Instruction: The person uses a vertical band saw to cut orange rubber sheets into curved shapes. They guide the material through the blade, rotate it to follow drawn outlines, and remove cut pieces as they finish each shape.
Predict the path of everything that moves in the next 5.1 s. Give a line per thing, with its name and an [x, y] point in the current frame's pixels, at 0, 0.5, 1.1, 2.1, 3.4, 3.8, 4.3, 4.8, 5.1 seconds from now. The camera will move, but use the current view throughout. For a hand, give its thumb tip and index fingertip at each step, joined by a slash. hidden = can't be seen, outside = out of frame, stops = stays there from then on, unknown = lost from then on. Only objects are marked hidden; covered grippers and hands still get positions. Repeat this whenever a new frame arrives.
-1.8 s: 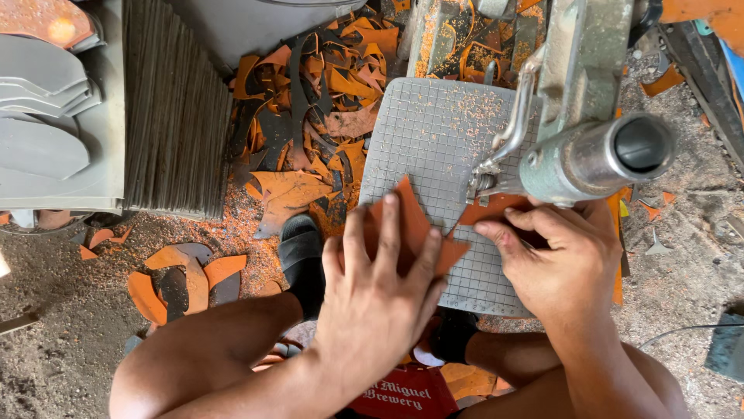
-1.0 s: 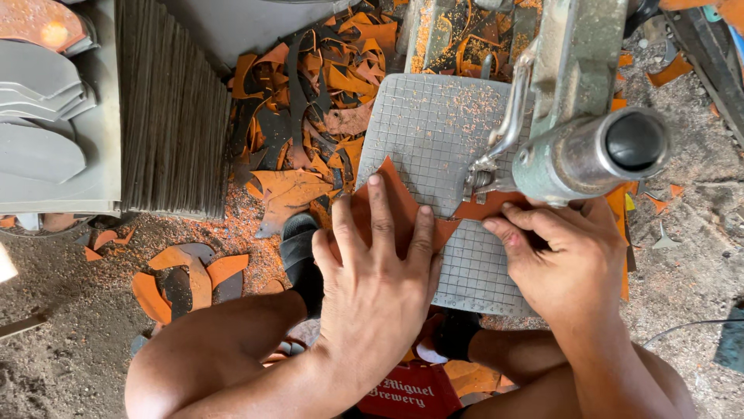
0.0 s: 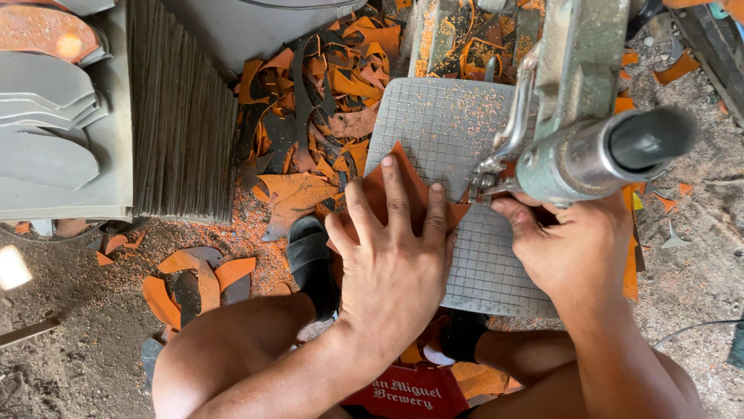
pointed orange rubber offcut: [407, 194] [416, 176] [305, 146] hidden hidden hidden hidden hidden hidden
small curved orange rubber piece: [509, 192] [521, 192] [501, 253] hidden hidden hidden hidden hidden hidden
orange rubber sheet with drawn outlines: hidden hidden hidden [426, 191] [426, 181] [423, 189] [427, 202] [427, 214] [430, 216]
left hand: [448, 238]/[435, 190] [453, 224]/[445, 175] [367, 201]/[318, 145] [373, 253]/[427, 183] [377, 241]/[407, 177] [400, 261]/[402, 188] [423, 277]/[408, 205] [444, 283]/[416, 217] [458, 279]/[420, 214]
right hand: [502, 203]/[508, 184] [503, 199]/[516, 179] [502, 291]/[512, 268] [493, 219]/[501, 205] [494, 205]/[512, 186] [501, 202]/[515, 188] [503, 200]/[516, 185] [501, 197]/[520, 183] [499, 194]/[516, 183]

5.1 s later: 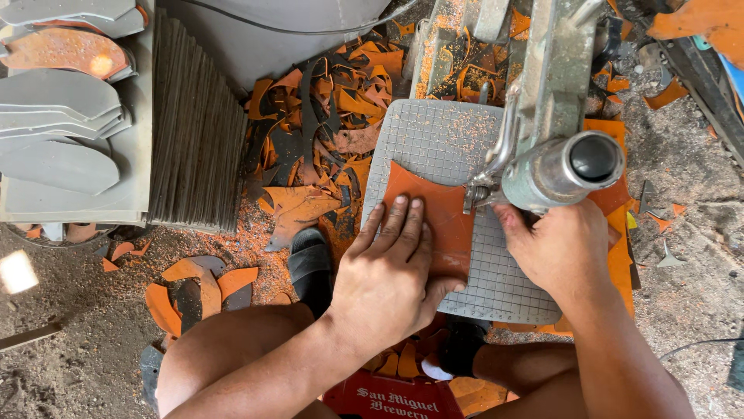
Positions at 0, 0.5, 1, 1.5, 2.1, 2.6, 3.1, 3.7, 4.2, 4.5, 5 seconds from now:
orange rubber sheet with drawn outlines: [431, 225] [437, 233] [470, 268] [484, 261] [488, 249] [490, 243] [490, 231] [489, 214] [484, 201] [481, 191] [472, 179]
left hand: [458, 285]/[422, 222] [379, 247]/[416, 222] [412, 291]/[431, 259] [439, 295]/[427, 268] [442, 285]/[426, 267] [447, 280]/[429, 257] [455, 266]/[432, 244] [465, 253]/[440, 233] [469, 248]/[449, 214] [474, 240]/[451, 210] [476, 234]/[443, 221]
right hand: [497, 206]/[513, 196] [457, 307]/[462, 263] [521, 283]/[510, 253] [489, 326]/[514, 284] [495, 310]/[517, 271] [492, 301]/[518, 263] [498, 284]/[521, 247] [507, 266]/[523, 227] [516, 249]/[528, 219] [526, 236]/[525, 221] [528, 203]/[528, 192]

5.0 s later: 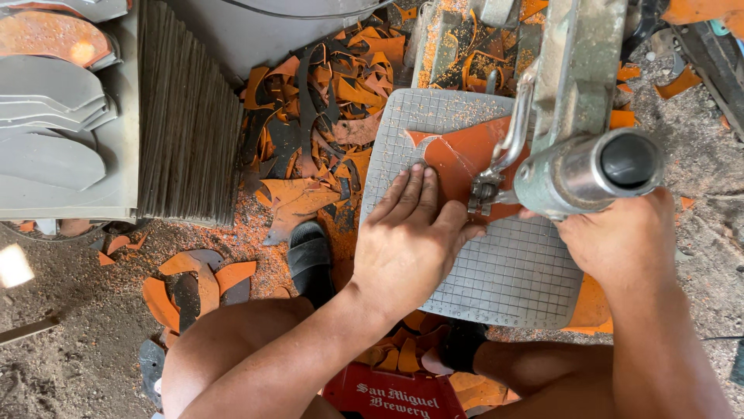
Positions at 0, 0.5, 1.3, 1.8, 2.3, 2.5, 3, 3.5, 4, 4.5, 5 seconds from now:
orange rubber sheet with drawn outlines: [477, 170] [468, 162] [460, 159] [456, 157] [452, 148] [469, 125] [541, 254] [538, 282] [534, 273] [535, 264] [532, 259]
small curved orange rubber piece: hidden hidden hidden hidden hidden [456, 200] [457, 222] [457, 223] [461, 221] [462, 219] [461, 213]
left hand: [480, 229]/[445, 215] [428, 233]/[442, 191] [435, 212]/[428, 195] [445, 221]/[429, 216] [451, 220]/[433, 207] [434, 227]/[432, 216] [444, 258]/[443, 224] [443, 250]/[445, 224] [444, 246]/[448, 220] [441, 245]/[451, 222] [447, 239]/[454, 216]
right hand: [536, 196]/[536, 184] [575, 170]/[588, 163] [550, 133]/[566, 112] [540, 110]/[556, 81] [518, 155]/[508, 118] [520, 186]/[528, 157] [535, 296]/[548, 251] [509, 304]/[521, 268] [492, 277]/[501, 257] [494, 268]/[502, 248] [495, 258]/[515, 243]

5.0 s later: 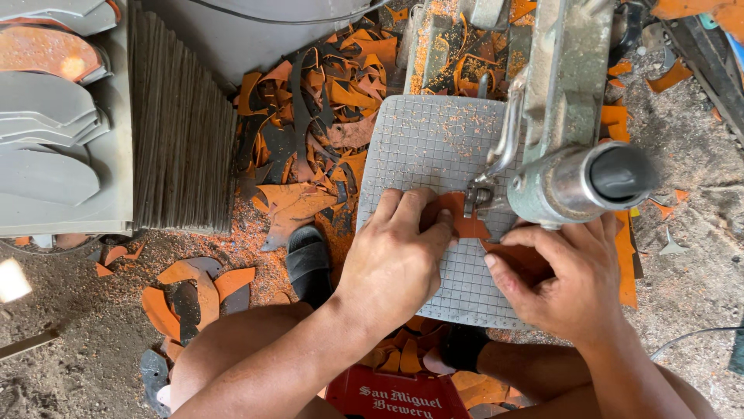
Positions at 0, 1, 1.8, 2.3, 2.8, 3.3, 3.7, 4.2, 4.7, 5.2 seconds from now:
orange rubber sheet with drawn outlines: [525, 260] [528, 243] [534, 236] [531, 249] [512, 242] [509, 220] [506, 208] [508, 207] [508, 217] [513, 230]
small curved orange rubber piece: [453, 215] [449, 195] [450, 177] [402, 356] hidden hidden hidden hidden hidden hidden
left hand: [441, 242]/[446, 218] [444, 229]/[448, 215] [447, 211]/[454, 191] [427, 294]/[426, 265] [442, 279]/[454, 229] [454, 281]/[457, 222] [455, 272]/[456, 216] [448, 257]/[459, 210] [445, 242]/[459, 199] [450, 235]/[467, 192]
right hand: [489, 259]/[509, 244] [493, 242]/[515, 233] [494, 221]/[515, 210] [510, 309]/[526, 239] [531, 287]/[512, 232] [540, 241]/[538, 224] [536, 224]/[531, 213] [541, 229]/[537, 212] [507, 261]/[538, 233] [498, 261]/[520, 224]

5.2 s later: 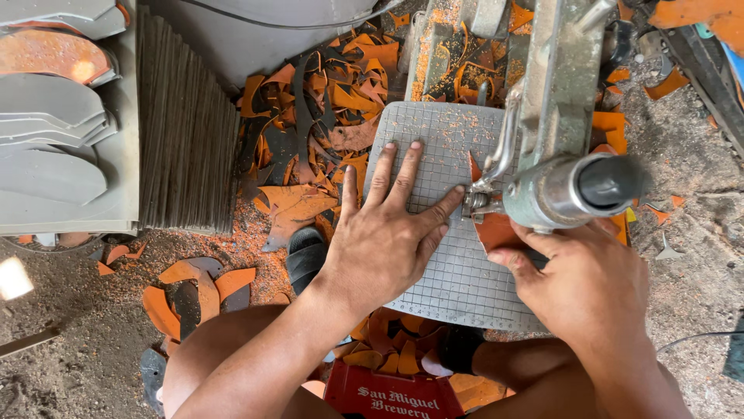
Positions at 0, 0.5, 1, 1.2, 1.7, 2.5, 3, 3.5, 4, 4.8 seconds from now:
orange rubber sheet with drawn outlines: [506, 227] [504, 259] [485, 263] [484, 260] [481, 253] [480, 243] [483, 234] [482, 223] [482, 211] [481, 188]
left hand: [445, 231]/[461, 190] [463, 284]/[455, 241] [491, 340]/[449, 257] [490, 326]/[451, 255] [489, 313]/[447, 249] [486, 295]/[446, 232] [487, 282]/[448, 214] [478, 274]/[438, 188] [478, 265]/[436, 175] [463, 241]/[453, 147]
right hand: [491, 257]/[512, 221] [498, 316]/[518, 277] [525, 313]/[507, 277] [529, 312]/[510, 277] [525, 308]/[505, 273] [520, 288]/[504, 256] [511, 276]/[505, 245] [507, 265]/[504, 239] [499, 256]/[503, 228] [481, 239]/[497, 215]

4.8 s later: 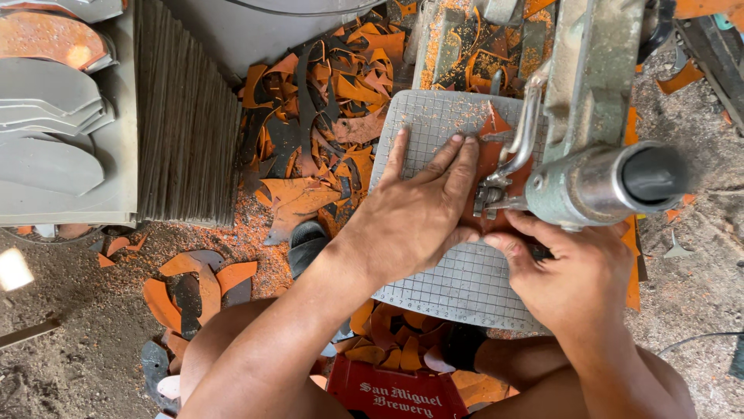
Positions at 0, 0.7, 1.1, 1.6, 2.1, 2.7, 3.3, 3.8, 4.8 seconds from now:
orange rubber sheet with drawn outlines: [494, 184] [502, 163] [507, 193] [513, 194] [519, 194] [510, 228] [498, 233] [499, 231] [499, 225]
left hand: [473, 239]/[466, 139] [466, 206]/[487, 135] [453, 212]/[459, 196] [442, 185]/[464, 194] [466, 174]/[484, 157] [432, 223]/[434, 195] [452, 296]/[456, 268] [447, 286]/[456, 263] [450, 274]/[460, 255]
right hand: [493, 237]/[510, 212] [483, 223]/[507, 208] [542, 226]/[537, 200] [549, 199]/[538, 192] [519, 206]/[542, 191] [519, 263]/[532, 233] [520, 257]/[513, 236] [515, 256]/[515, 235] [516, 244]/[519, 217]

